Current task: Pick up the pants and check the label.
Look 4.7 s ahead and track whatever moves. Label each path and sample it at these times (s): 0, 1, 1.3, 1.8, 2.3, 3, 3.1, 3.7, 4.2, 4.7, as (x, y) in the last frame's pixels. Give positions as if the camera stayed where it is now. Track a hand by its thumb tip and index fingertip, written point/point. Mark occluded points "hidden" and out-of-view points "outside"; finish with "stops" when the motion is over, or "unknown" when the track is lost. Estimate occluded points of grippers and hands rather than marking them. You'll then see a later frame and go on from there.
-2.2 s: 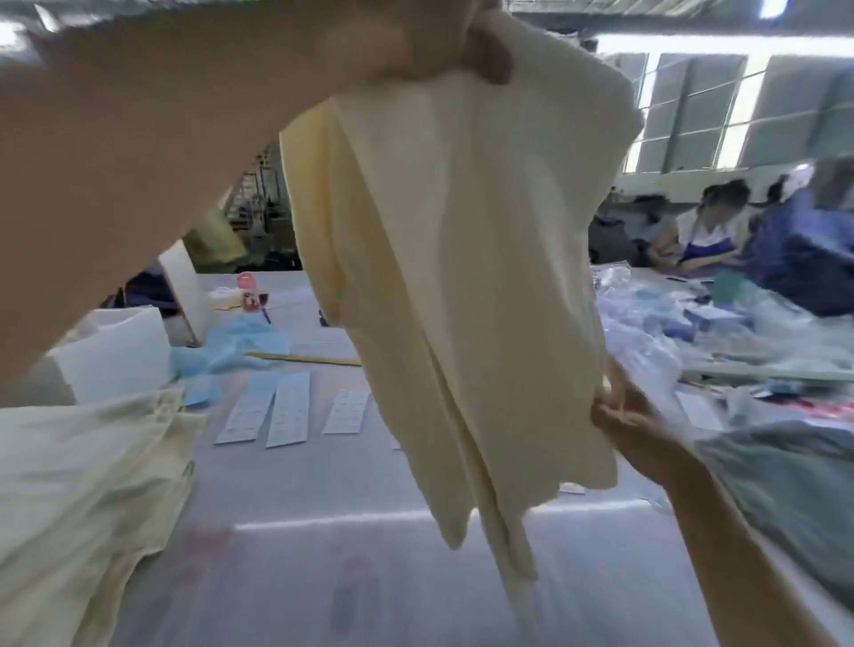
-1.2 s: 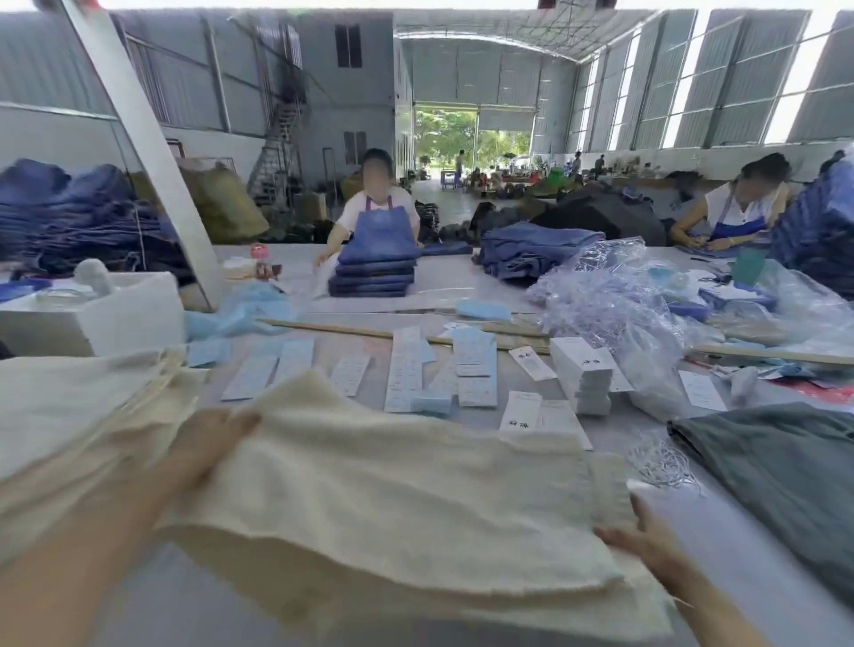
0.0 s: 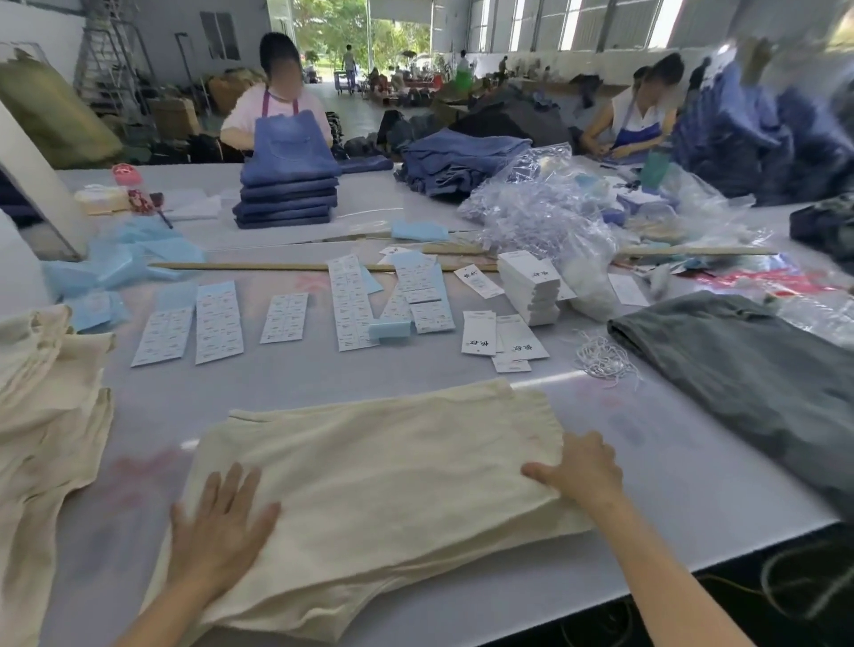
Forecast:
cream pants: (374, 500) (356, 486) (365, 485) (355, 482) (363, 477) (362, 480) (365, 485) (356, 481) (364, 479) (375, 468)
left hand: (271, 503)/(252, 466) (465, 450)/(435, 404) (507, 414)/(499, 439) (470, 444)/(453, 392) (519, 432)/(497, 425) (496, 442)/(508, 430) (505, 420)/(499, 433) (492, 461)/(487, 438) (493, 441)/(499, 432) (509, 426)/(513, 442)
right hand: (523, 464)/(564, 447) (550, 463)/(573, 459) (525, 448)/(522, 442) (542, 461)/(565, 457) (524, 498)/(526, 493) (534, 426)/(539, 438) (520, 420)/(516, 432) (539, 446)/(525, 443) (495, 466)/(504, 433) (552, 442)/(536, 447)

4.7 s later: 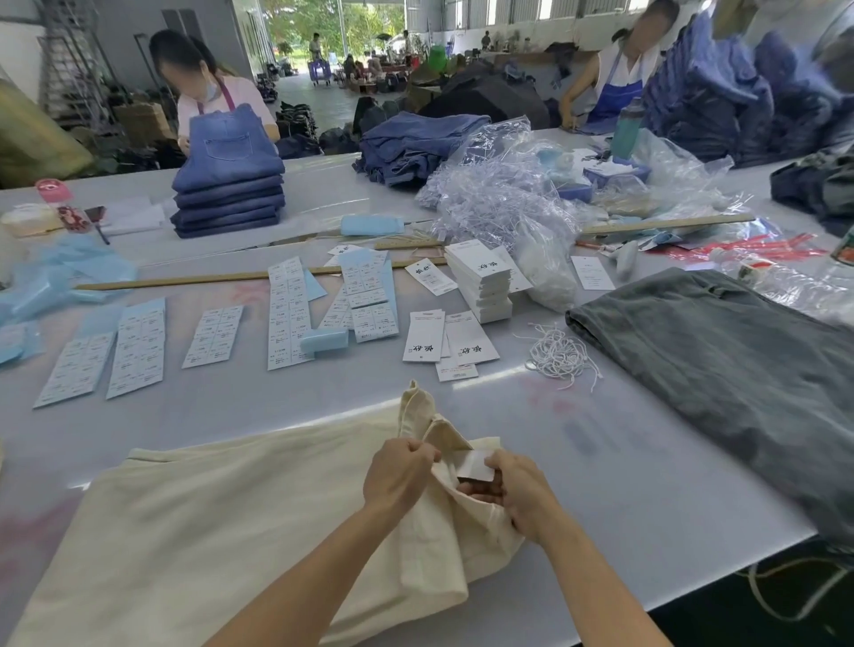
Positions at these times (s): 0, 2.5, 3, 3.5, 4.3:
cream pants: (267, 520) (320, 501) (324, 516) (304, 514) (304, 514)
left hand: (435, 451)/(435, 472) (219, 529)/(205, 479) (202, 522)/(186, 478) (168, 514)/(157, 463) (140, 454)/(135, 470)
right hand: (487, 465)/(470, 471) (414, 437)/(427, 395) (377, 440)/(393, 402) (320, 432)/(336, 400) (326, 436)/(332, 422)

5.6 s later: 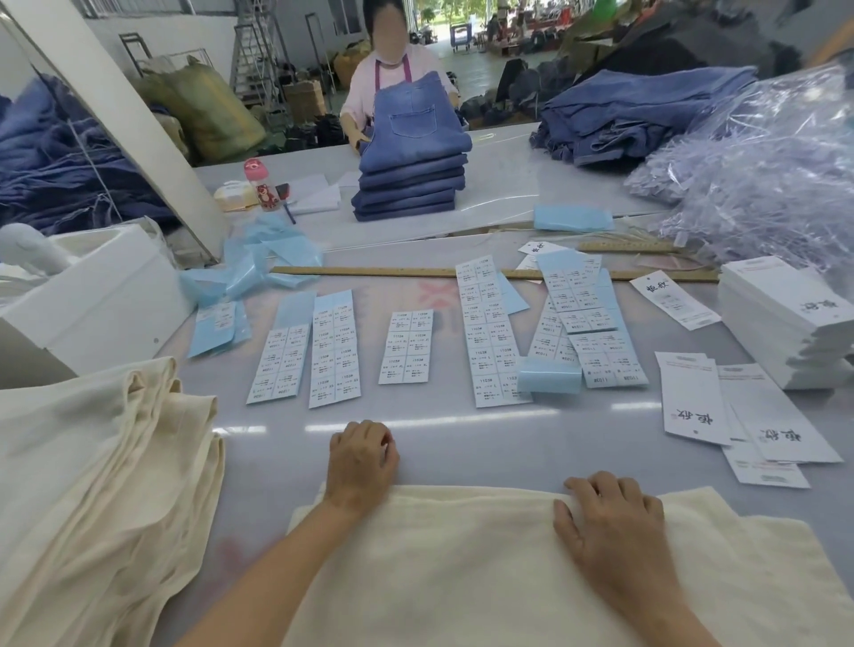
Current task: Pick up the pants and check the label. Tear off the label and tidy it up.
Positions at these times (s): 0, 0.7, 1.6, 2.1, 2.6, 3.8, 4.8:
blue-backed strip of label stickers: (282, 354) (282, 354) (282, 354) (282, 354) (282, 354) hidden (417, 466)
left hand: (386, 453)/(385, 457) (522, 443)/(504, 398) (330, 412)/(303, 396) (301, 413)/(276, 403) unknown
right hand: (567, 505)/(577, 500) (565, 504)/(577, 500) (560, 541)/(562, 519) (484, 521)/(490, 513) unknown

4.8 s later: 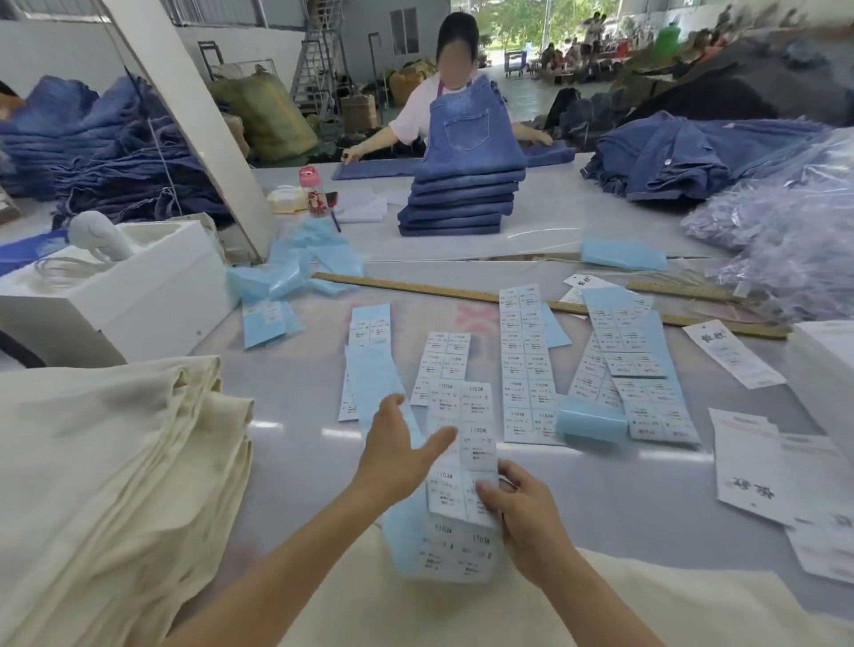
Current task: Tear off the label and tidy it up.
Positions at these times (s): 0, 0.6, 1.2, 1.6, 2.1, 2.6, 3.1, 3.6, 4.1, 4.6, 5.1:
blue-backed strip of label stickers: (447, 500) (441, 533) (436, 538) (431, 537) (440, 553) (433, 550) (432, 552) (429, 545) (412, 512) (430, 539) (448, 533)
small white label sticker: hidden hidden hidden hidden hidden hidden (455, 538) (456, 540) (498, 485) (498, 491) (487, 488)
left hand: (451, 425)/(402, 393) (451, 444)/(457, 471) (446, 475)/(443, 480) (454, 473)/(457, 482) (448, 500)/(452, 503) (449, 496)/(451, 494) (452, 498)/(449, 497) (437, 481)/(435, 504) (385, 499)/(375, 506) (439, 637)/(385, 569) (428, 543)/(434, 510)
right hand: (472, 488)/(468, 464) (447, 479)/(452, 448) (455, 480)/(456, 485) (458, 492)/(464, 492) (452, 507)/(450, 494) (455, 501)/(457, 497) (462, 507)/(460, 511) (466, 514)/(467, 515) (523, 461)/(526, 465) (526, 478)/(529, 483) (509, 465)/(512, 474)

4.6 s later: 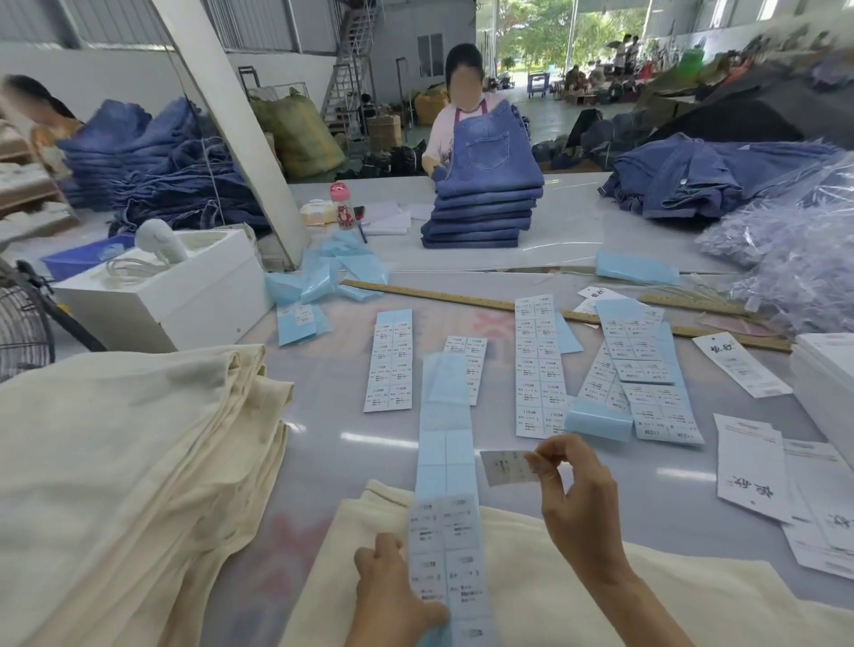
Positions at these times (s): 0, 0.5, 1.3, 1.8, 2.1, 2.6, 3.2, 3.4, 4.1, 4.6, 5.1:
blue-backed strip of label stickers: (446, 514) (463, 510) (304, 343) hidden hidden hidden hidden hidden hidden hidden hidden
small white label sticker: (508, 467) (499, 466) (542, 484) (592, 481) (812, 515) outside outside (850, 535) (843, 538) (835, 543) outside
white hang tag with black characters: (753, 467) (753, 467) (753, 467) (753, 467) (753, 467) (837, 534) (835, 539) (839, 543) (834, 543) (843, 543) outside
left hand: (452, 598)/(405, 538) (444, 518)/(450, 490) (353, 369)/(340, 361) (428, 380)/(417, 369) (694, 497)/(731, 492) (771, 485)/(810, 464) (789, 511)/(773, 469) (814, 517)/(797, 480) (790, 527)/(838, 511) (847, 532)/(829, 543) outside/(823, 506)
right hand: (533, 458)/(536, 459) (519, 449)/(521, 455) (557, 485)/(552, 463) (608, 464)/(615, 472) (825, 501)/(848, 508) outside outside outside outside (844, 519)/outside outside

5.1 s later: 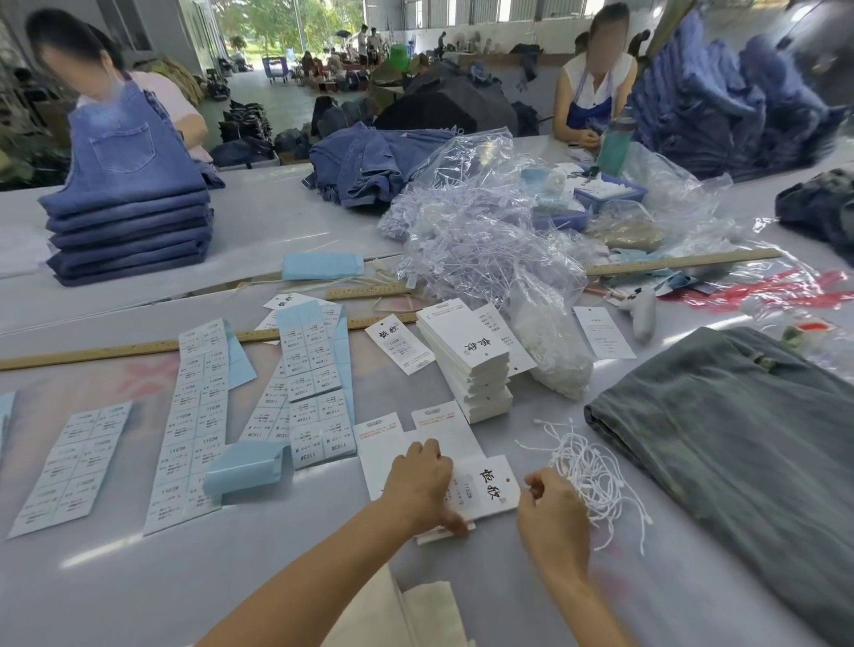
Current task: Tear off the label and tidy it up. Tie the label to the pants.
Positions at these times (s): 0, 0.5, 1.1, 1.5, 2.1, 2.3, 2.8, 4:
small white label sticker: (463, 491) (431, 468) (426, 468) (403, 483) (356, 510) (363, 539) outside outside
white hang tag with black characters: (474, 490) (440, 463) (424, 467) (403, 483) (352, 510) (363, 537) outside outside
thin white tag string: hidden hidden hidden hidden (506, 420) (474, 414) (371, 637) outside
left hand: (467, 525)/(444, 465) (445, 484)/(417, 447) (415, 458)/(419, 471) (401, 457)/(395, 465) (367, 454)/(366, 450) (372, 455)/(379, 468) outside/(287, 631) outside
right hand: (530, 489)/(525, 483) (492, 480)/(493, 471) (443, 457)/(438, 476) (429, 448)/(443, 482) (521, 419)/(516, 420) (475, 418)/(466, 412) (321, 645)/(306, 626) outside

